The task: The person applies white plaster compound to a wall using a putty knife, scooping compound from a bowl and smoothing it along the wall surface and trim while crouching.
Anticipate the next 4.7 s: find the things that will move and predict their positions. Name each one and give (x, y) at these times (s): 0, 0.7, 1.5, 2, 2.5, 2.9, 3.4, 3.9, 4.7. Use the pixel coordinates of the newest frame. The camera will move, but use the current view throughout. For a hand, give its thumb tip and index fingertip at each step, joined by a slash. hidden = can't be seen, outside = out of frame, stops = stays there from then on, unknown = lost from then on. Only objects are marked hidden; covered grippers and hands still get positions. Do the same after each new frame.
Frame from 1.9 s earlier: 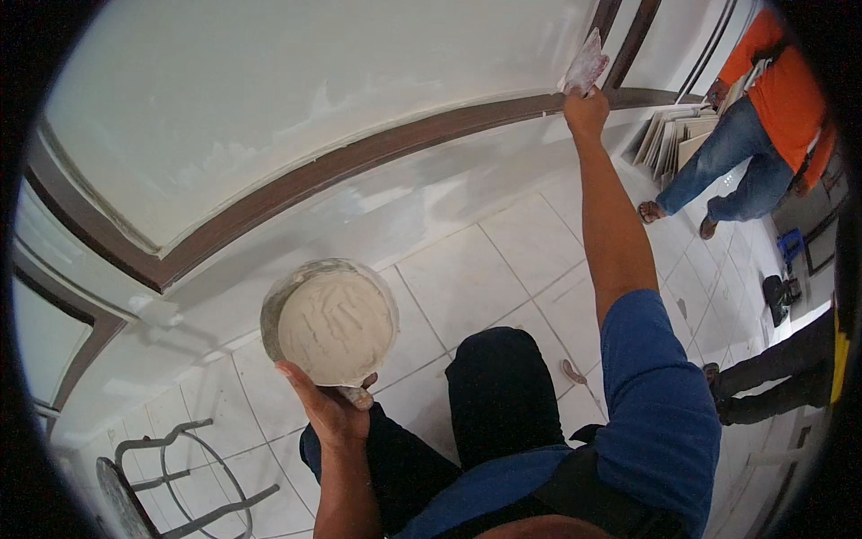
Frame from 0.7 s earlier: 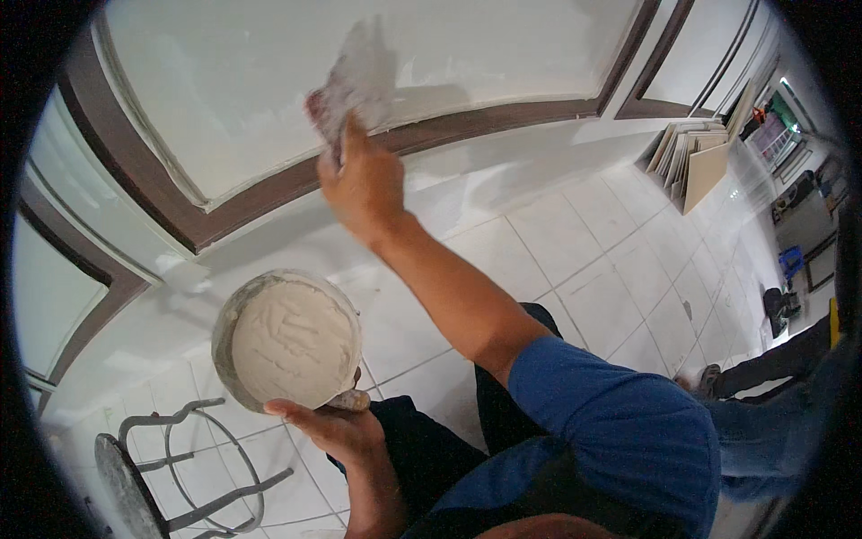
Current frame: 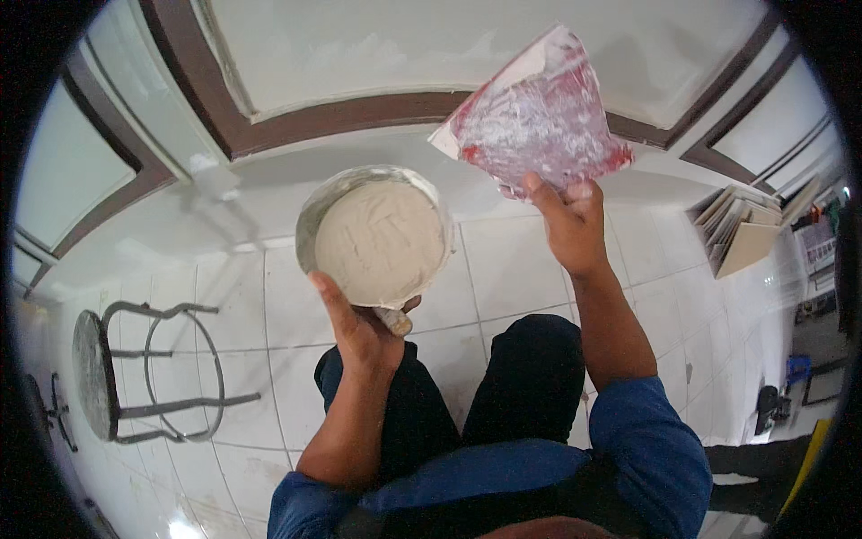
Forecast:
round bowl of white plaster: (374, 237) (348, 233) (356, 236) (358, 235) (358, 234) (354, 235) (305, 247) (256, 280) (309, 250)
red plastic plaster scraper: (536, 119) (579, 215) (697, 121) (694, 115) (687, 107) (663, 97) (574, 59) (392, 53) (486, 107)
wooden-handled putty knife: (395, 321) (374, 314) (377, 315) (379, 314) (382, 315) (379, 320) (348, 329) (312, 356) (351, 335)
left hand: (307, 279)/(358, 239) (284, 275)/(321, 239) (287, 273)/(330, 240) (292, 271)/(329, 239) (288, 271)/(331, 239) (281, 276)/(331, 241) (240, 308)/(282, 261) (202, 359)/(238, 297) (255, 316)/(295, 261)
right hand: (533, 177)/(529, 147) (564, 224)/(558, 204) (683, 135)/(685, 135) (680, 131)/(682, 130) (671, 122)/(674, 127) (647, 110)/(641, 120) (545, 80)/(547, 89) (371, 96)/(394, 71) (488, 150)/(486, 128)

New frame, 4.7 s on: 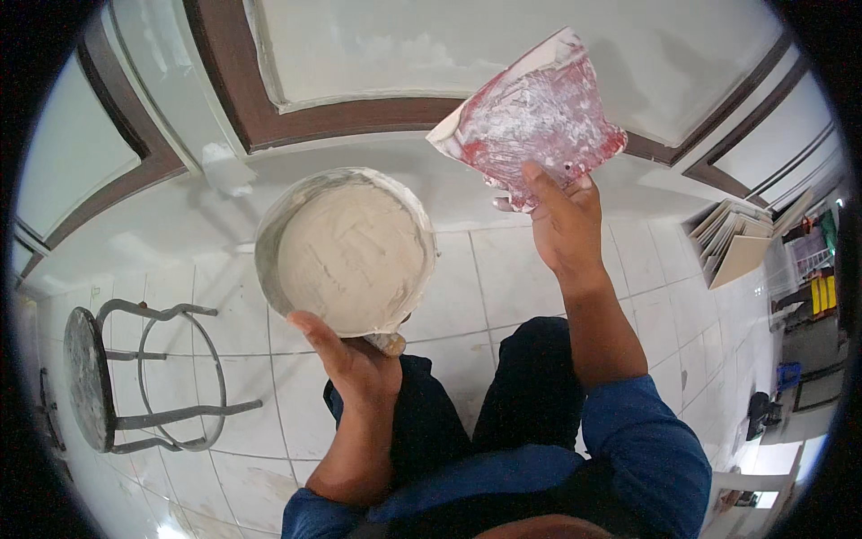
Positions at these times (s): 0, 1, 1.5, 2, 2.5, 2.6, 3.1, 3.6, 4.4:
round bowl of white plaster: (345, 253) (361, 253) (332, 264) (307, 273) (309, 269) (311, 269) (315, 265) (309, 268) (269, 285)
red plastic plaster scraper: (532, 121) (614, 101) (603, 93) (449, 51) (498, 61) (587, 90) (637, 113) (618, 78) (333, 71)
wooden-handled putty knife: (388, 344) (397, 347) (376, 361) (358, 363) (363, 362) (364, 360) (368, 355) (365, 358) (335, 363)
left hand: (288, 322)/(323, 265) (292, 314)/(334, 264) (258, 339)/(305, 280) (238, 350)/(276, 294) (242, 352)/(278, 290) (246, 353)/(280, 290) (254, 344)/(282, 284) (247, 350)/(278, 288) (222, 372)/(246, 306)
right hand: (534, 163)/(528, 141) (601, 118)/(593, 136) (587, 107)/(585, 123) (420, 79)/(440, 82) (477, 97)/(478, 99) (568, 107)/(564, 113) (620, 123)/(617, 133) (589, 99)/(592, 104) (316, 130)/(328, 115)

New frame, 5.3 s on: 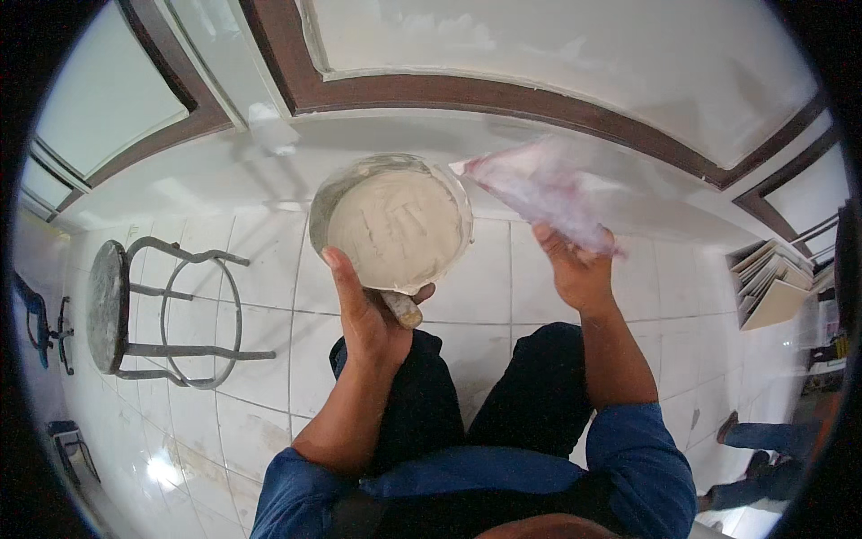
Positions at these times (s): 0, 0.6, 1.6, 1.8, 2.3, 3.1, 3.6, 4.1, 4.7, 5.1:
round bowl of white plaster: (391, 224) (393, 227) (413, 227) (412, 226) (408, 230) (407, 225) (412, 228) (405, 228) stops
red plastic plaster scraper: (543, 193) (495, 229) (546, 196) (587, 128) (599, 74) (638, 87) (628, 29) (551, 33) (604, 49) (659, 76)
wooden-handled putty knife: (403, 310) (406, 314) (413, 325) (409, 320) (407, 326) (407, 320) (408, 322) stops
left hand: (319, 253)/(373, 218) (323, 258)/(378, 224) (387, 279)/(393, 260) (360, 266)/(388, 249) (332, 265)/(381, 236) (334, 265)/(383, 236) (342, 265)/(393, 237) (334, 266)/(387, 235) (328, 266)/(380, 238) (322, 268)/(370, 237)
right hand: (543, 225)/(534, 204) (546, 257)/(517, 222) (581, 214)/(552, 154) (624, 152)/(615, 102) (626, 71)/(632, 60) (663, 82)/(672, 70) (633, 68)/(639, 48) (558, 56)/(562, 44) (606, 76)/(612, 69) (657, 101)/(665, 91)

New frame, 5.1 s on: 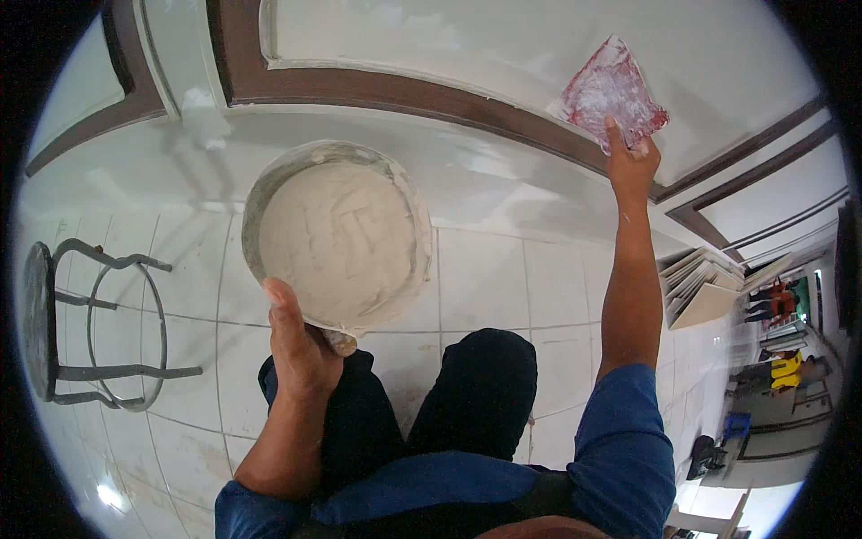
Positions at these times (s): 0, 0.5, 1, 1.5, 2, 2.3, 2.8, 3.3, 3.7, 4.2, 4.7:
round bowl of white plaster: (337, 237) (336, 236) (332, 237) (295, 240) (293, 237) (292, 238) (298, 237) (296, 236) (293, 238) (299, 236) (302, 232)
red plastic plaster scraper: (613, 97) (652, 135) (633, 82) (356, 3) (354, 4) (352, 9) outside (354, 6) (369, 6) (501, 37) (594, 88)
wooden-handled putty knife: (341, 342) (341, 339) (338, 336) (314, 342) (314, 343) (313, 342) (316, 342) (317, 343) (316, 344) (319, 341) (321, 332)
left hand: (255, 281)/(303, 245) (262, 281)/(303, 243) (267, 274)/(313, 243) (235, 283)/(289, 245) (230, 288)/(290, 249) (227, 290)/(293, 248) (229, 289)/(296, 249) (227, 291)/(295, 252) (225, 294)/(289, 251) (227, 286)/(281, 245) (226, 279)/(270, 240)
right hand: (607, 120)/(615, 111) (651, 159)/(659, 153) (626, 111)/(630, 106) (355, 24)/(370, 25) (353, 20)/(363, 20) (355, 27)/(369, 23) (396, 23)/(406, 17) (353, 26)/(365, 26) (370, 30)/(382, 31) (502, 65)/(510, 61) (590, 115)/(596, 110)

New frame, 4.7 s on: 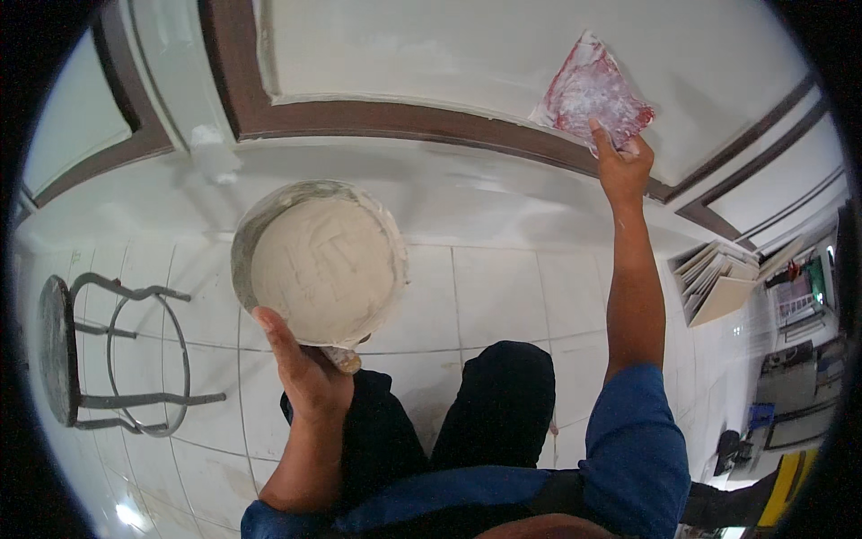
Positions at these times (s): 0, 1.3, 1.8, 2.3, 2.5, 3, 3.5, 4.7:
round bowl of white plaster: (319, 264) (308, 273) stops
red plastic plaster scraper: (593, 96) (363, 27) (363, 50) (358, 61) (358, 62) (347, 63) (365, 13) (346, 67)
wooden-handled putty knife: (343, 358) (335, 370) (333, 378) stops
left hand: (249, 313)/(288, 272) (243, 329)/(296, 278) (253, 332)/(316, 293) (242, 335)/(305, 286) (241, 334)/(304, 285) (244, 334)/(309, 287) (248, 332)/(311, 286) (241, 338)/(307, 286)
right hand: (591, 124)/(597, 118) (375, 50)/(379, 56) (398, 42)/(401, 21) (386, 51)/(387, 37) (385, 53)/(386, 38) (375, 57)/(375, 40) (391, 10)/outside (375, 65)/(380, 51)

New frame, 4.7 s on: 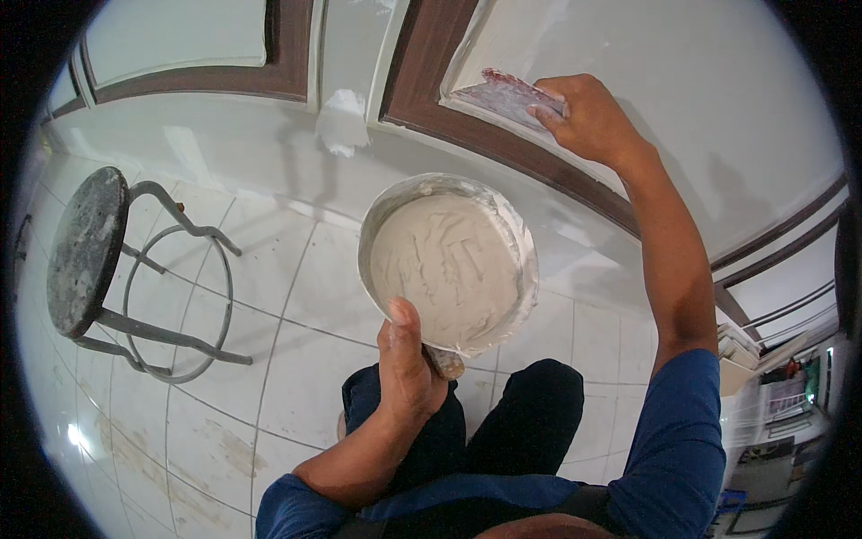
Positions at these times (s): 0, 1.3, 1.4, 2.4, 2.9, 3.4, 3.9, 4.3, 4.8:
round bowl of white plaster: (447, 264) (450, 264) (451, 263) (431, 257) (417, 243) (458, 261) (472, 262) stops
red plastic plaster scraper: (509, 100) (580, 32) (598, 25) (534, 224) (520, 276) (537, 289) (612, 240) (603, 307) (559, 317)
wooden-handled putty knife: (446, 362) (447, 359) (448, 358) (414, 339) (401, 326) (454, 354) (467, 353) stops
left hand: (380, 302)/(427, 274) (382, 296)/(421, 269) (380, 295)/(418, 267) (377, 283)/(394, 229) (370, 268)/(387, 233) (394, 284)/(428, 254) (411, 285)/(432, 249) (409, 270)/(441, 251) (407, 278)/(434, 248)
right hand: (536, 109)/(539, 98) (601, 30)/(607, 26) (617, 15)/(624, 17) (553, 236)/(545, 218) (538, 277)/(526, 254) (575, 281)/(558, 257) (631, 256)/(617, 237) (598, 316)/(587, 283) (571, 338)/(566, 311)

